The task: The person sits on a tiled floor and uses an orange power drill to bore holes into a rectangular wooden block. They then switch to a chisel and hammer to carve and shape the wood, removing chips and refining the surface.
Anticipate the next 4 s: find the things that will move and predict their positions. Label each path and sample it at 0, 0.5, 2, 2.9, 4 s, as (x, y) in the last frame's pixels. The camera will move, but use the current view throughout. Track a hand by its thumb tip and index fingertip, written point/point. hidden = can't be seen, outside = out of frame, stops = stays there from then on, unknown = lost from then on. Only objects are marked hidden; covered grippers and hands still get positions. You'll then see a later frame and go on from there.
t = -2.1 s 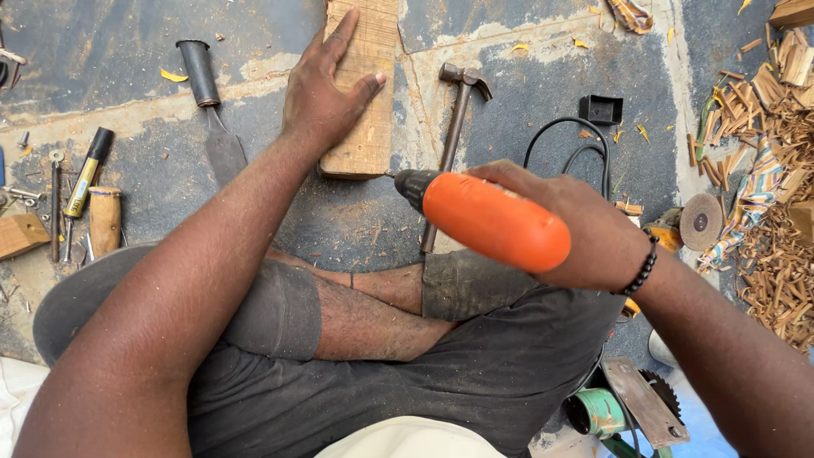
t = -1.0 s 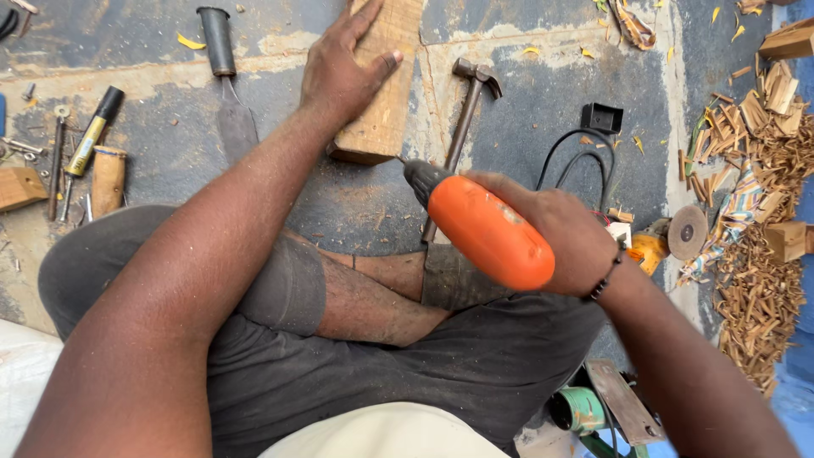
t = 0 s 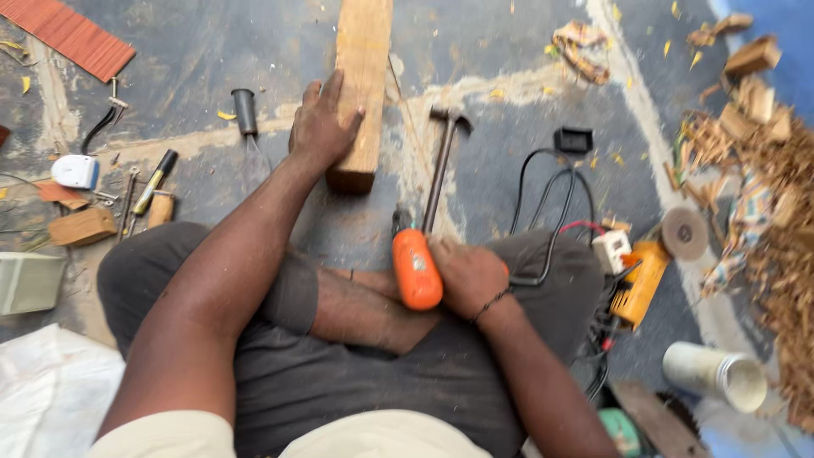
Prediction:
orange power drill: (415, 265) (457, 188) stops
claw hammer: (441, 163) (441, 163) (436, 137) (444, 187) (417, 146)
long rectangular wooden block: (361, 79) (352, 83) (325, 53) (320, 43) (324, 44)
left hand: (359, 115)/(334, 73) (364, 124)/(330, 78) (365, 107)/(339, 39) (329, 92)/(319, 55) (326, 95)/(319, 58)
right hand: (437, 268)/(432, 240) (489, 194)/(483, 174) (420, 153)/(425, 156) (424, 170)/(456, 173) (430, 132)/(445, 148)

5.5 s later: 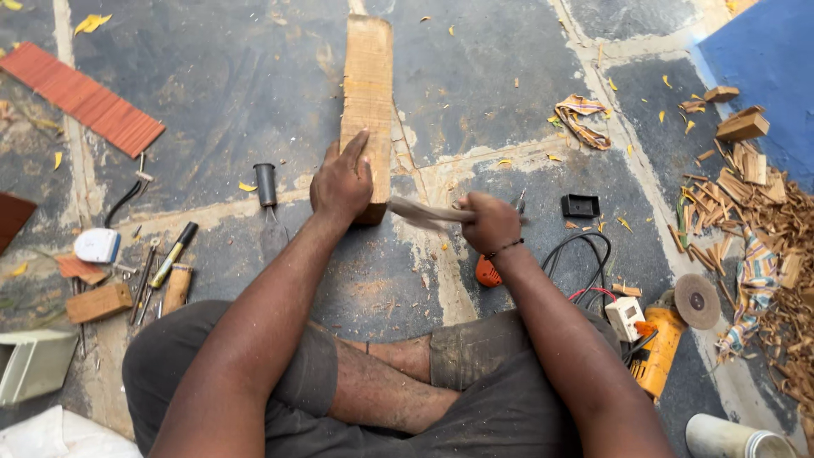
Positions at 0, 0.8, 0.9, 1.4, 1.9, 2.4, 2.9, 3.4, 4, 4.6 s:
claw hammer: (445, 214) (456, 195) (451, 210) (451, 214) (450, 217) (453, 203) (512, 175) (496, 169) (508, 170) (470, 174)
long rectangular wooden block: (368, 114) (364, 111) (367, 108) (366, 111) (364, 107) (363, 110) (367, 116) (367, 113) (363, 105) (359, 101)
left hand: (362, 162)/(361, 131) (358, 157)/(357, 124) (361, 154)/(361, 121) (360, 157)/(359, 126) (359, 157)/(358, 123) (396, 178)/(392, 142) (389, 191)/(391, 170) (393, 200)/(395, 171) (379, 204)/(391, 163) (383, 200)/(394, 161)
right hand: (460, 203)/(471, 215) (472, 200)/(476, 207) (468, 209)/(471, 216) (463, 209)/(472, 215) (461, 197)/(475, 208) (469, 187)/(481, 201) (486, 177)/(483, 202) (487, 164)/(484, 174) (506, 158)/(498, 155) (469, 175)/(462, 180)

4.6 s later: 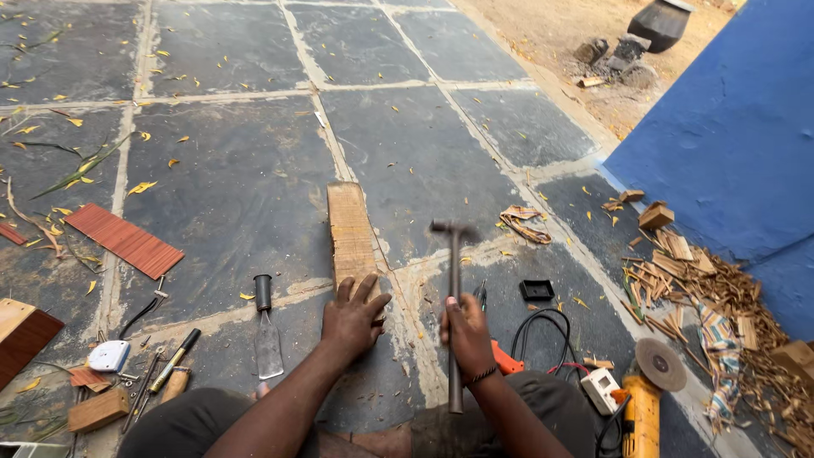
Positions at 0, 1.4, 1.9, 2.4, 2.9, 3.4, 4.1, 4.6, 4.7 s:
orange power drill: (491, 349) (491, 349) (503, 339) (491, 338) (482, 333) (484, 331) (490, 323) (488, 317) (486, 316)
claw hammer: (454, 300) (401, 313) (284, 270) (292, 278) (267, 292) (258, 293) (278, 303) stops
long rectangular wooden block: (354, 252) (371, 267) (371, 267) (371, 267) (371, 267) (371, 267) (371, 267) (377, 257) (376, 256)
left hand: (381, 334)/(388, 297) (408, 304)/(396, 281) (298, 267)/(284, 232) (294, 291)/(274, 246) (269, 305)/(247, 258) (257, 317)/(246, 305) (360, 283)/(351, 239) (409, 318)/(415, 301) (404, 314)/(412, 303)
right hand: (453, 301)/(448, 307) (404, 362)/(406, 330) (498, 330)/(499, 302) (487, 370)/(487, 346) (482, 354)/(486, 320) (488, 341)/(490, 317) (472, 350)/(469, 304) (471, 354)/(459, 340) (473, 352)/(462, 334)

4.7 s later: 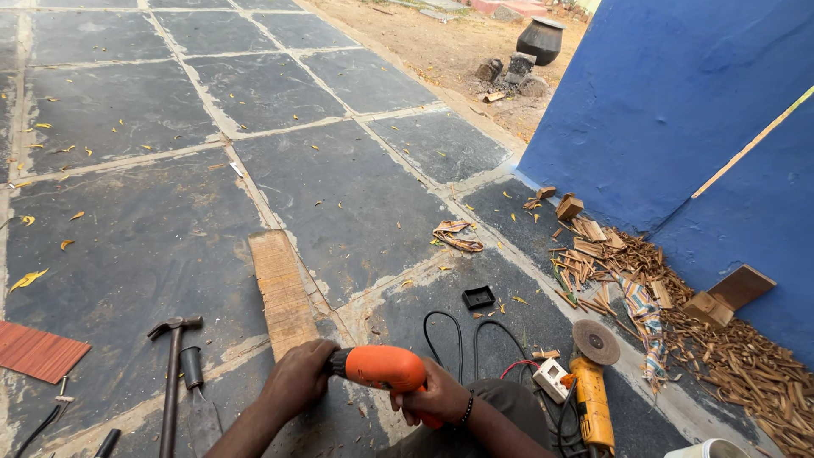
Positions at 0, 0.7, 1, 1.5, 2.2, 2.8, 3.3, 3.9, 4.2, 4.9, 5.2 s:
orange power drill: (382, 368) (389, 361) (388, 364) (386, 369) (394, 363) (395, 345) (380, 361) stops
right hand: (400, 395)/(389, 377) (403, 390)/(394, 373) (402, 395)/(392, 377) (400, 401)/(391, 383) (404, 397)/(392, 381) (395, 376)/(384, 363) (379, 393)/(373, 377) (373, 391)/(372, 379) (375, 385)/(375, 377) (378, 393)/(375, 382) (380, 392)/(377, 382)

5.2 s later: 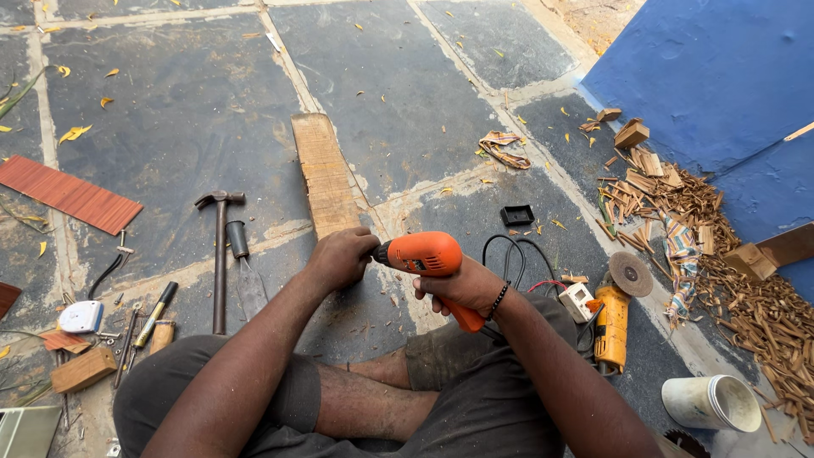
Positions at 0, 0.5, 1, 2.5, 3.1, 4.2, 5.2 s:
orange power drill: (422, 254) (432, 253) (437, 247) (436, 256) (440, 280) (391, 343) (432, 318)
left hand: (366, 253)/(372, 251) (361, 253)/(373, 254) (363, 256)/(378, 253) (367, 255)/(375, 254) (373, 253)/(374, 255) (324, 322)/(334, 319) (176, 304)/(175, 297)
right hand: (418, 286)/(414, 277) (426, 279)/(421, 274) (433, 274)/(428, 270) (429, 287)/(426, 276) (430, 310)/(431, 305) (386, 385)/(383, 314) (423, 341)/(431, 303)

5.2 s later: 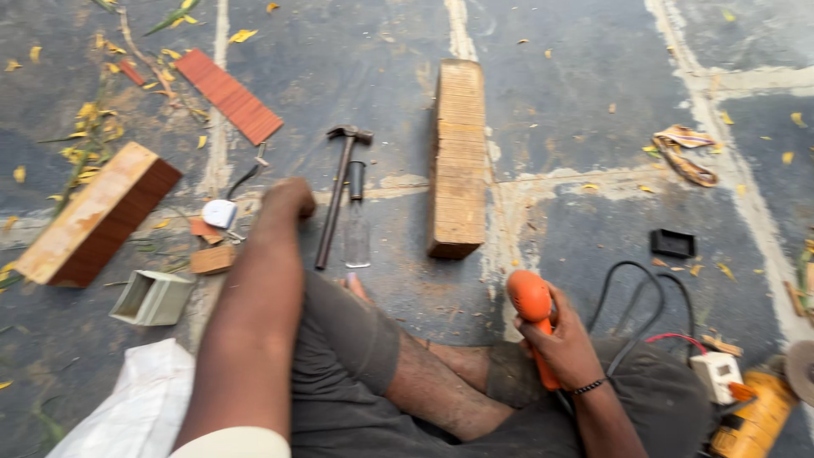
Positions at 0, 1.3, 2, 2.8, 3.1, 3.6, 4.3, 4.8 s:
orange power drill: (532, 300) (513, 267) (515, 258) stops
long rectangular wooden block: (458, 159) (458, 159) (458, 159) (458, 159) (453, 144) (446, 145) (447, 137) (440, 153)
wide chisel with dark handle: (356, 205) (356, 205) (370, 173) (569, 174) (567, 126) (553, 124) (549, 137) (534, 155)
left hand: (299, 212)/(299, 205) (352, 213)/(333, 201) (375, 177)/(369, 178) (536, 209)/(546, 188) (464, 184)/(457, 144) (462, 204)/(453, 166) stops
right hand: (516, 320)/(533, 284) (523, 289)/(531, 257) (526, 278)/(534, 252) (543, 206)/(533, 190) (553, 152)/(539, 168) (536, 166)/(521, 172) (529, 170)/(513, 181) (533, 176)/(523, 187)

